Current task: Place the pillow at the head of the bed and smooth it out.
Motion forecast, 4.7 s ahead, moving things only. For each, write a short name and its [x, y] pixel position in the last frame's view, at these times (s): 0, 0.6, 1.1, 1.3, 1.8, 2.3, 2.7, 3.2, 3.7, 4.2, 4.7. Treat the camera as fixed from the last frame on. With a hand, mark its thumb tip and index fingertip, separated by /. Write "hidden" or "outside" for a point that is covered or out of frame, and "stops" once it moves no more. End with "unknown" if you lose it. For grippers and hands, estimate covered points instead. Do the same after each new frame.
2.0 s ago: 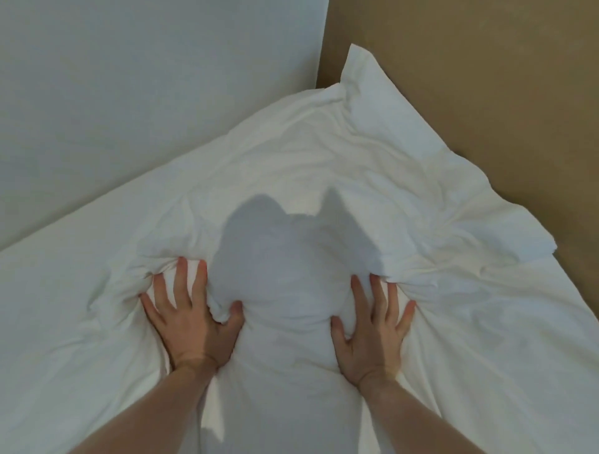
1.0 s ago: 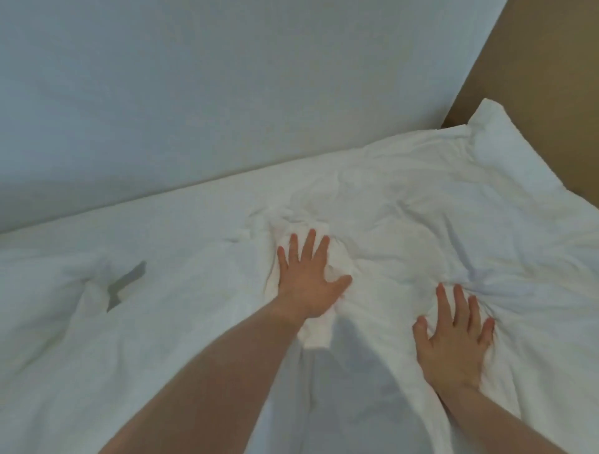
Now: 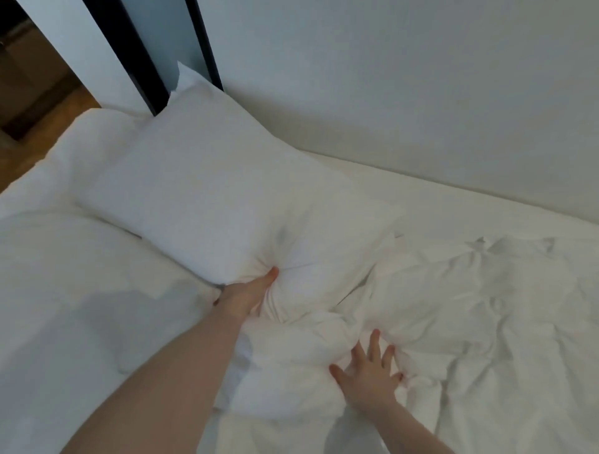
white duvet: [374, 360] hidden hidden hidden hidden hidden hidden [304, 388] [223, 284] [261, 271] [269, 268]
white pillow: [229, 197] [198, 150] outside outside hidden hidden hidden hidden hidden hidden hidden
left hand: [271, 268]/[246, 279] [208, 69]/[177, 75] unknown
right hand: [330, 363]/[353, 332] [456, 386]/[471, 345] outside outside unknown

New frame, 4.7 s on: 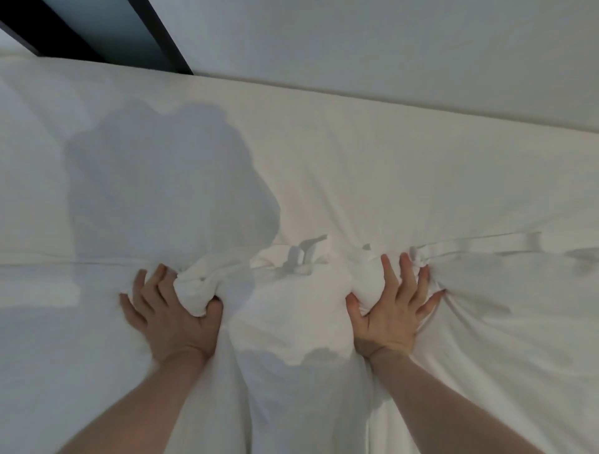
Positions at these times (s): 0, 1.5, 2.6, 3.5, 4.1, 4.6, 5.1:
white duvet: [304, 351] outside [239, 351] outside [103, 393] [108, 430] outside
left hand: [210, 298]/[172, 280] outside [156, 250]/[130, 221] [47, 387]/outside [78, 337]/[8, 296] [79, 330]/[11, 295] [71, 330]/[3, 299]
right hand: [352, 292]/[387, 257] [354, 297]/[387, 260] [357, 295]/[390, 261] [179, 373]/[240, 318] [229, 321]/[261, 302] [232, 317]/[258, 304] [240, 329]/[255, 320]

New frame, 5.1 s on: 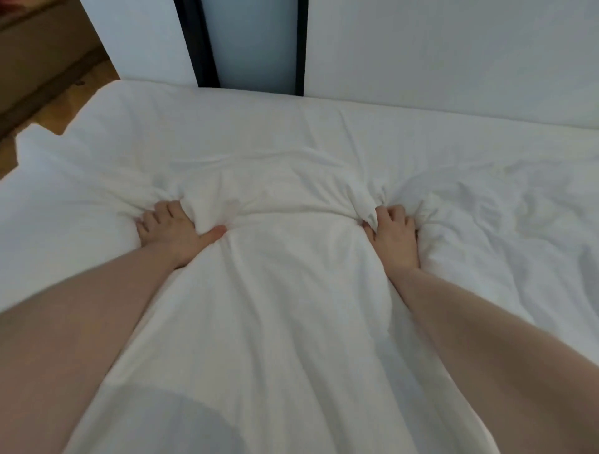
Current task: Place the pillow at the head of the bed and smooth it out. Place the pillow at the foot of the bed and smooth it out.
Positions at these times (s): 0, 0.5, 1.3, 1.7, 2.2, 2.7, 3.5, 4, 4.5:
white duvet: [309, 300] [303, 206] [261, 345] outside hidden hidden hidden hidden hidden
left hand: [225, 227]/[170, 202] [113, 74]/[124, 42] [210, 295]/[183, 250] [128, 333]/[132, 282] unknown
right hand: [368, 225]/[377, 220] [407, 96]/[406, 110] [270, 339]/[314, 304] [279, 380]/[308, 344] unknown

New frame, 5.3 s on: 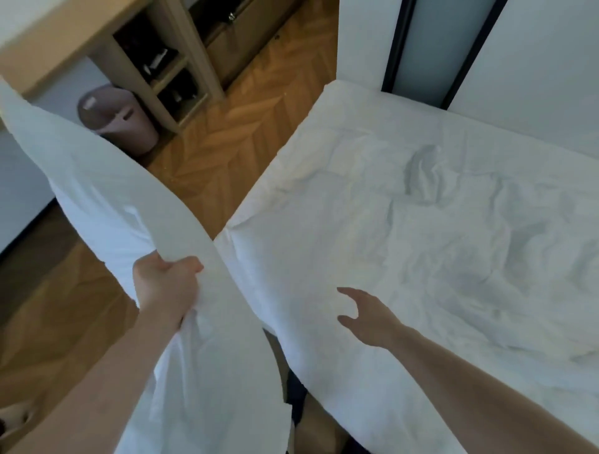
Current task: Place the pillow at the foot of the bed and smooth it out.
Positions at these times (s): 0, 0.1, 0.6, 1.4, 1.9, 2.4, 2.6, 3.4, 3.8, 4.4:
white pillow: [187, 300] [180, 294] [411, 268] [537, 353] outside outside outside outside outside outside
left hand: [201, 265]/[198, 262] [192, 249]/[185, 239] [363, 193]/[358, 182] [502, 308]/[512, 305] outside outside outside outside outside outside
right hand: [338, 315]/[338, 285] [337, 309]/[343, 284] [472, 251]/[444, 275] outside/[570, 375] outside outside outside outside outside outside

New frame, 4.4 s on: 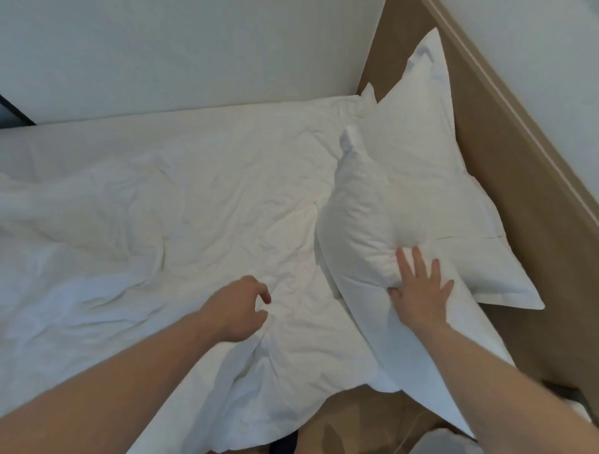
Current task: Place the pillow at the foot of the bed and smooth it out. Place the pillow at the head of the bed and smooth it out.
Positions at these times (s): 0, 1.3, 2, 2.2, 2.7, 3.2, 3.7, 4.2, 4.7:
white duvet: [187, 262] [187, 262] [187, 262] outside outside outside outside outside outside
white pillow: [393, 281] [257, 293] stops
left hand: [266, 308]/[269, 300] outside outside outside outside outside outside outside outside
right hand: [388, 288]/[403, 252] outside outside outside outside outside outside outside outside/[28, 256]

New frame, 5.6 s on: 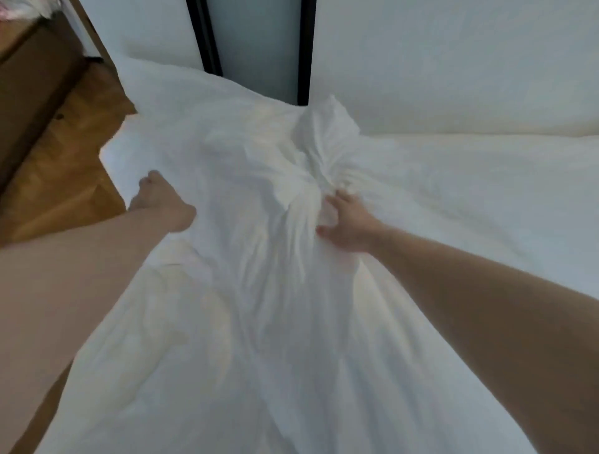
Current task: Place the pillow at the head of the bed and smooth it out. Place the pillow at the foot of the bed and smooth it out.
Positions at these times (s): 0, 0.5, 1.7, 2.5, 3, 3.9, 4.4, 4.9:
white duvet: [318, 262] [305, 315] [369, 285] [369, 285] [369, 285] outside outside outside
left hand: [192, 210]/[156, 178] [179, 428]/[106, 423] outside outside outside outside outside outside
right hand: [317, 226]/[330, 195] [316, 398]/[341, 369] outside outside outside outside outside outside

